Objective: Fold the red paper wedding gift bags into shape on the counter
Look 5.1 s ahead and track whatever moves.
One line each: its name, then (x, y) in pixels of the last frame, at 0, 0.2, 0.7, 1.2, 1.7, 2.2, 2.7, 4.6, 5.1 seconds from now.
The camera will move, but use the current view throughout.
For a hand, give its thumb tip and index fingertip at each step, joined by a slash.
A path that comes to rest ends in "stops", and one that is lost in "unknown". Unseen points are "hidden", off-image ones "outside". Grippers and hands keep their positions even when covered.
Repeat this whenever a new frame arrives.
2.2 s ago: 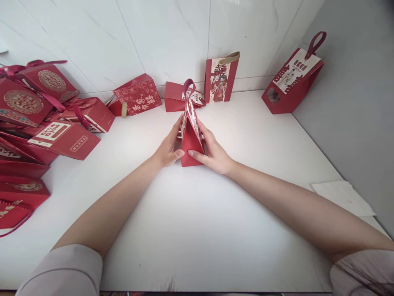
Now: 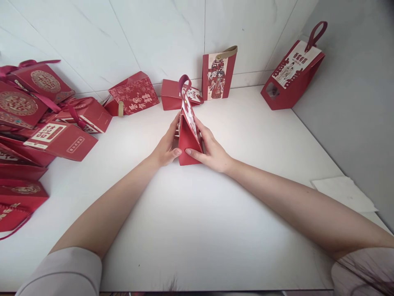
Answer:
red wedding gift bag with ribbon loop: (189, 136) (189, 136) (189, 136) (188, 136) (189, 136) (184, 135) (183, 138) (185, 136) (173, 125)
right hand: (186, 153)/(193, 115) (185, 153)/(193, 115) (185, 153)/(192, 115) (185, 153)/(192, 115) (185, 153)/(192, 116) (184, 166)/(189, 118) (185, 164)/(189, 117) (185, 156)/(190, 118) (199, 132)/(197, 114)

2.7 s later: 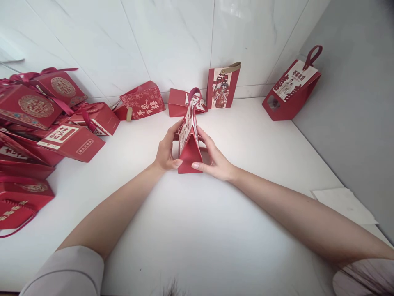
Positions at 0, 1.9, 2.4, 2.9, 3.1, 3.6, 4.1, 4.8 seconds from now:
red wedding gift bag with ribbon loop: (190, 144) (191, 142) (180, 131) (188, 140) stops
right hand: (191, 169)/(196, 125) (191, 161)/(196, 125) (205, 139)/(203, 122) (204, 141)/(205, 120) (208, 135)/(207, 121) (205, 138)/(201, 127) stops

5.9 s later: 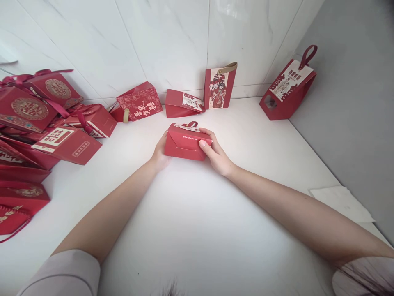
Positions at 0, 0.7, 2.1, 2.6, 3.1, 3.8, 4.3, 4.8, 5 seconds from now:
red wedding gift bag with ribbon loop: (187, 141) (187, 142) (190, 136) stops
left hand: (175, 131)/(180, 127) (175, 130)/(181, 127) (178, 134)/(176, 123) (181, 144)/(179, 122) (176, 137)/(180, 130) (173, 133)/(185, 128) stops
right hand: (200, 140)/(198, 130) (200, 139)/(198, 130) (204, 138)/(204, 121) (197, 150)/(205, 119) (202, 139)/(204, 124) (197, 140)/(198, 133) stops

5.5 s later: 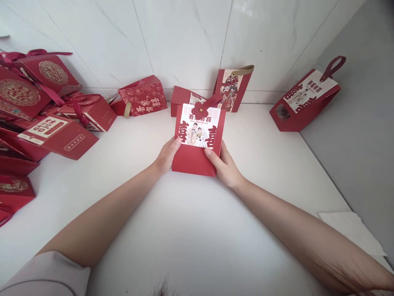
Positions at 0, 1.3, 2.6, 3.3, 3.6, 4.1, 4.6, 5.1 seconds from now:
red wedding gift bag with ribbon loop: (198, 138) (198, 137) (187, 132) (195, 140) (195, 140) (195, 140) (195, 140) (194, 132)
left hand: (179, 136)/(192, 131) (180, 136)/(192, 130) (168, 122)/(179, 116) (176, 131)/(177, 120) (178, 132)/(176, 119) (179, 132)/(176, 118) (180, 132)/(177, 120) (165, 127)/(184, 128)
right hand: (206, 148)/(205, 136) (205, 148)/(205, 136) (197, 161)/(211, 127) (206, 149)/(204, 140) (205, 150)/(205, 141) (204, 150)/(205, 141) (203, 150)/(204, 142) (204, 158)/(208, 131)

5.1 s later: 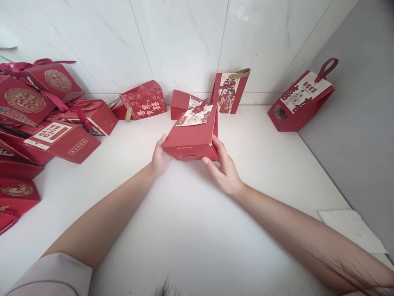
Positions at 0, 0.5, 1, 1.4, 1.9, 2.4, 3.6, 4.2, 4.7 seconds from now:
red wedding gift bag with ribbon loop: (193, 134) (185, 138) (187, 141) (187, 140) (187, 140) (175, 131) stops
left hand: (165, 130)/(184, 130) (169, 145)/(190, 129) (177, 146)/(191, 131) (176, 145)/(191, 133) (177, 145)/(190, 132) (154, 124)/(182, 126) stops
right hand: (203, 160)/(207, 133) (203, 164)/(199, 143) (192, 172)/(198, 137) (193, 171)/(196, 139) stops

